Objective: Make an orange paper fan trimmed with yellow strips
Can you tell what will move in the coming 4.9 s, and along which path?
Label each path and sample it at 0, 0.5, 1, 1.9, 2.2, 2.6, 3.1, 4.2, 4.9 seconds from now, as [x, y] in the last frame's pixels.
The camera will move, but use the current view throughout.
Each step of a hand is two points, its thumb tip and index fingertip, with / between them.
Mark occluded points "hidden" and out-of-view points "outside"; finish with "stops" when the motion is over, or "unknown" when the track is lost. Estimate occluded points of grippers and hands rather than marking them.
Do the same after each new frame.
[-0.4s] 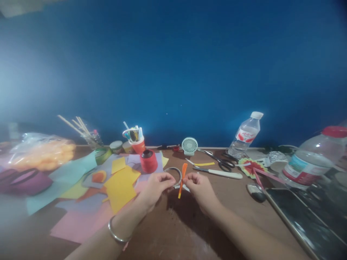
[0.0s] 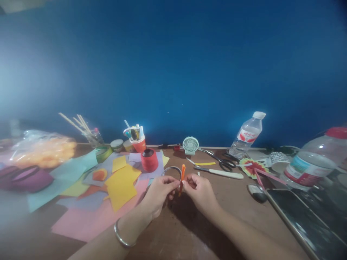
pleated orange paper fan with yellow trim: [182, 181] [179, 185] [180, 188] [175, 182] [178, 184] [180, 186] [180, 187] [180, 189] [179, 193]
left hand: [181, 182]/[179, 187] [180, 184]/[179, 186] [181, 186]/[179, 187] [175, 180]/[174, 179] [177, 183]/[178, 182] [180, 185]/[180, 184] [179, 185]/[181, 185] [175, 180]/[175, 181] [173, 179]/[174, 181]
right hand: [184, 182]/[183, 186] [185, 190]/[182, 190] [184, 191]/[185, 193] [179, 188]/[177, 191] [182, 182]/[180, 181] [183, 182]/[183, 184] [184, 181]/[183, 182] [181, 183]/[179, 183] [179, 186]/[174, 187]

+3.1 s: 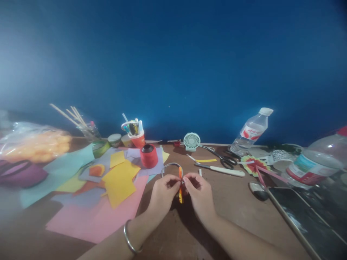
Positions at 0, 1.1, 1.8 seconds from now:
left hand: [180, 183]/[182, 183] [176, 178]/[176, 178] [174, 177]/[174, 178]
right hand: [186, 178]/[184, 180] [182, 181]/[180, 181] [180, 184]/[175, 184]

